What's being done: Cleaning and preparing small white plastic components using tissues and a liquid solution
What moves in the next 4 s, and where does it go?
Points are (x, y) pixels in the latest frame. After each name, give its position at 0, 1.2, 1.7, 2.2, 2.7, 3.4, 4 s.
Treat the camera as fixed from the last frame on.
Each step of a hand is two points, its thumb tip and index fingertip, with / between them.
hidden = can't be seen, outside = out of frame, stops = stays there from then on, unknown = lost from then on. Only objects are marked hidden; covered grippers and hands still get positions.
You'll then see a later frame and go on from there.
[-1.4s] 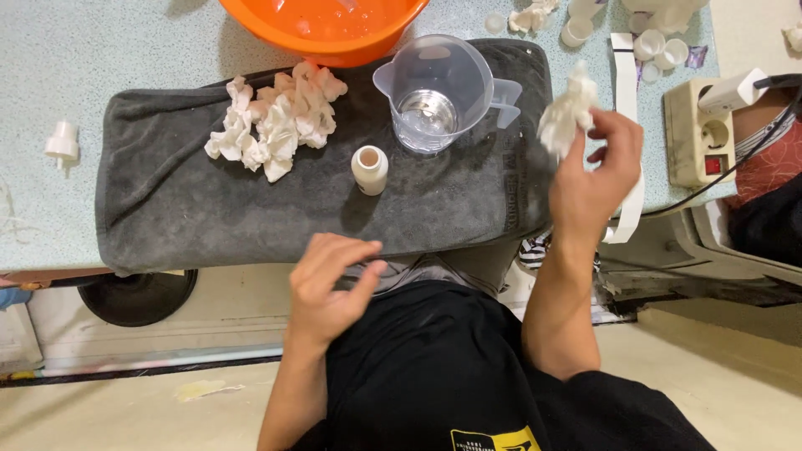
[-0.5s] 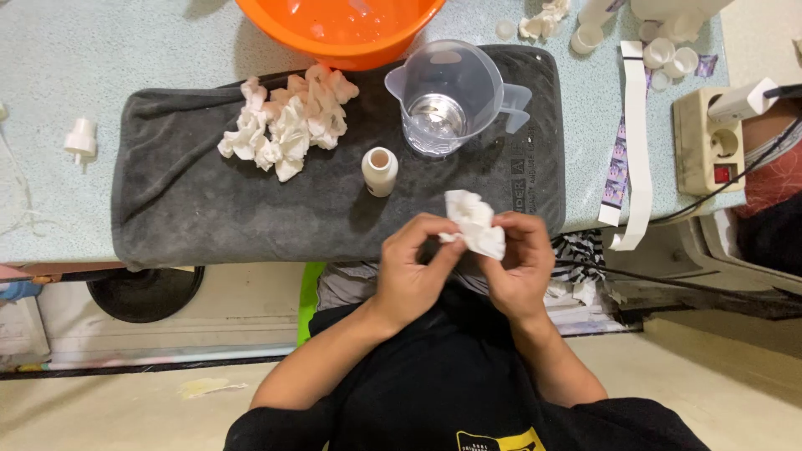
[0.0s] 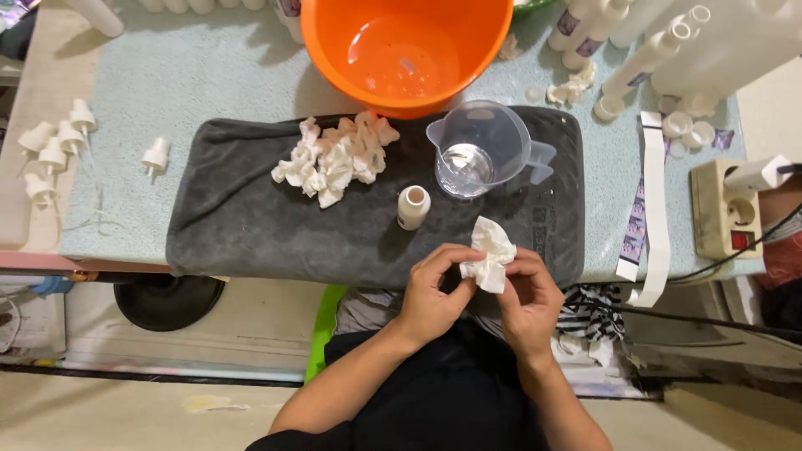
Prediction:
crumpled white tissue: (489, 254) (478, 276) (487, 264) (485, 265) (491, 268) (491, 259) (483, 263)
left hand: (475, 274)/(484, 255) (475, 269)/(472, 241) (479, 270)/(476, 261) (473, 270)/(466, 273) (471, 268)/(470, 269) (471, 268)/(478, 257) (469, 276)/(473, 275)
right hand: (497, 276)/(504, 275) (484, 283)/(516, 266) (493, 274)/(521, 247) (487, 274)/(517, 248) (485, 274)/(514, 260) (493, 272)/(524, 250) (499, 275)/(540, 250)

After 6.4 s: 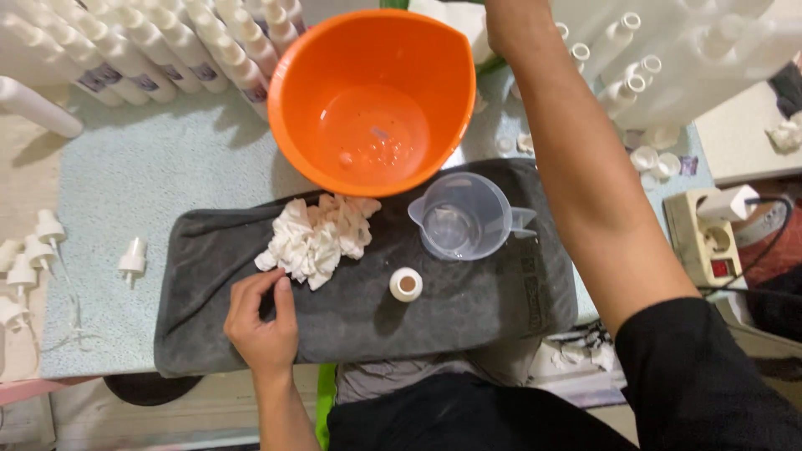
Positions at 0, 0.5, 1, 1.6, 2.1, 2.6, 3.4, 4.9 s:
white tissue sheet: (454, 20) (462, 43) (462, 44) (462, 46) (463, 42) (463, 44) (460, 45) hidden
left hand: (280, 278)/(283, 274) (288, 288)/(291, 284) (289, 289)/(292, 283) (290, 289)/(294, 283) (292, 289)/(295, 283) (291, 287)/(295, 283) stops
right hand: (508, 17)/(508, 16) (513, 18)/(483, 4) (515, 10)/(487, 6) (487, 25)/(487, 3) (507, 25)/(494, 20) (496, 24)/(488, 6) (483, 35)/(472, 7) unknown

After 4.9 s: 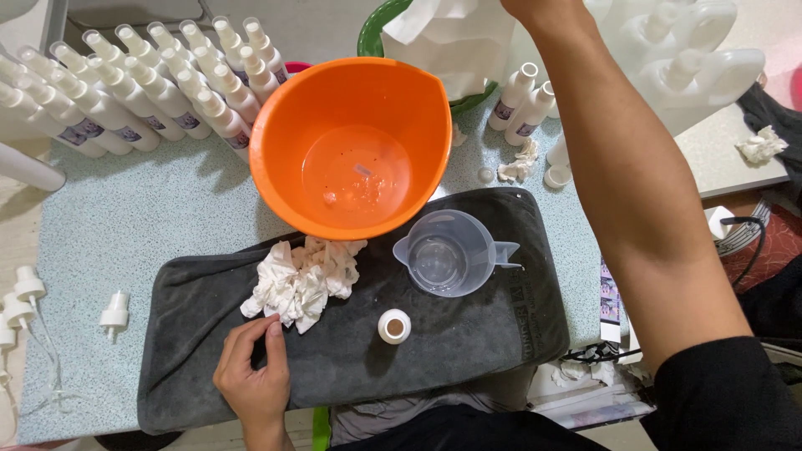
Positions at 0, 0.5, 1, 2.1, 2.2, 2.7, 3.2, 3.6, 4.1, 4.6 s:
white tissue sheet: hidden hidden hidden (501, 418) (512, 437) (494, 410) (486, 413) (488, 399) (485, 410) (433, 388)
left hand: (274, 323)/(279, 320) (272, 325)/(278, 321) (365, 448)/(350, 450) (502, 428)/(484, 433) (508, 433)/(489, 439) (472, 396)/(456, 385) (465, 405)/(446, 413) outside/(464, 434) (439, 420)/(438, 421) (413, 412)/(389, 391)

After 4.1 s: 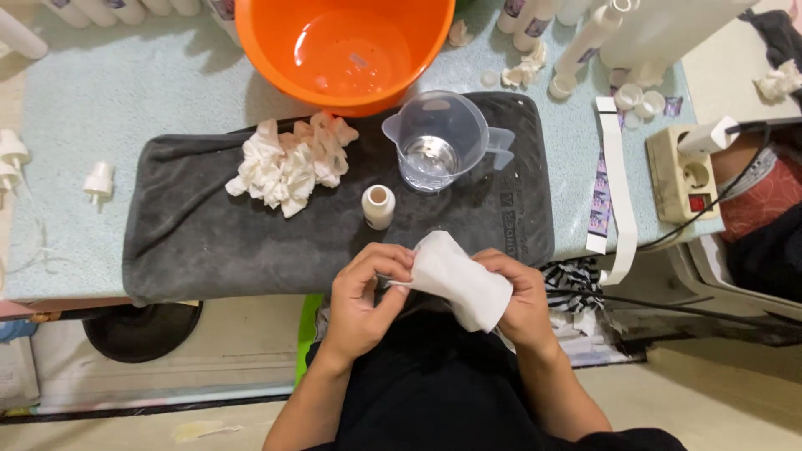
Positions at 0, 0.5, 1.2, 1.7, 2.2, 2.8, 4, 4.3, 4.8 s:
white tissue sheet: (456, 279) (408, 259) (396, 208) (375, 211) (388, 195) (395, 185) (396, 194) (393, 198) (397, 201)
left hand: (409, 279)/(408, 279) (385, 274)/(363, 251) (368, 227)/(345, 224) (376, 213)/(348, 198) (405, 204)/(389, 179) (402, 179)/(394, 188) (409, 193)/(388, 188) (413, 199)/(388, 184) (410, 213)/(383, 192)
right hand: (483, 275)/(470, 271) (485, 243)/(480, 235) (435, 222)/(434, 216) (425, 231)/(439, 204) (400, 244)/(400, 218) (396, 248)/(401, 217) (394, 249)/(402, 213) (401, 248)/(412, 214) (408, 244)/(421, 210)

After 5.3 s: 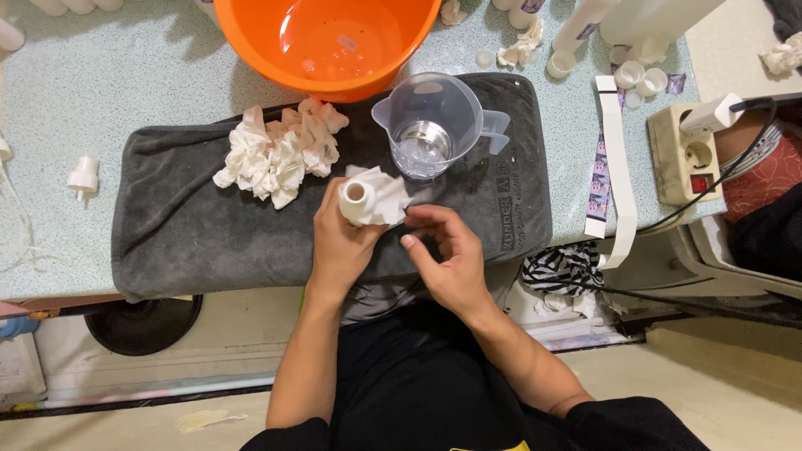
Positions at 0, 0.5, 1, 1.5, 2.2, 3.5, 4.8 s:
white tissue sheet: (383, 198) (385, 210) (352, 213) (358, 222) (354, 215) (392, 205) (377, 196)
small open white plastic bottle: (358, 200) (351, 205) (308, 196) (320, 199) (314, 199) (367, 201) (363, 205)
clear plastic measuring jug: (431, 124) (431, 124) (431, 124) (431, 124) (441, 121) (479, 87) (479, 87)
left hand: (397, 211)/(371, 189) (397, 221)/(375, 198) (371, 210)/(355, 195) (378, 224)/(365, 205) (360, 212)/(347, 192) (395, 218)/(374, 190) (389, 222)/(375, 193)
right hand: (404, 238)/(413, 208) (401, 241)/(416, 211) (412, 233)/(426, 200) (389, 245)/(392, 218) (498, 127)/(500, 97) (409, 218)/(415, 184) (371, 210)/(375, 169)

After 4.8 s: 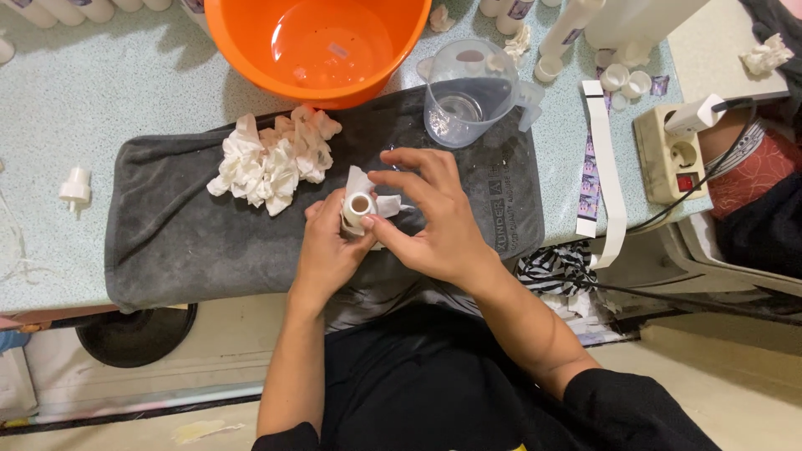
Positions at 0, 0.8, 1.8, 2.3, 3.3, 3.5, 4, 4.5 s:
white tissue sheet: (372, 202) (380, 210) (358, 193) (351, 211) (369, 230) (385, 219) (377, 223) (379, 232)
small open white plastic bottle: (358, 212) (362, 213) (394, 209) (373, 217) (384, 221) (398, 216) stops
left hand: (384, 228)/(370, 199) (391, 219)/(374, 195) (356, 213)/(355, 194) (339, 220)/(336, 216) (376, 242)/(364, 207) (402, 239)/(387, 198) (416, 256)/(394, 184) (390, 243)/(389, 210)
right hand: (366, 216)/(370, 176) (356, 215)/(366, 200) (385, 215)/(395, 190) (367, 224)/(373, 201) (375, 230)/(384, 207) (389, 228)/(399, 201) (383, 228)/(394, 204) (381, 227)/(391, 203)

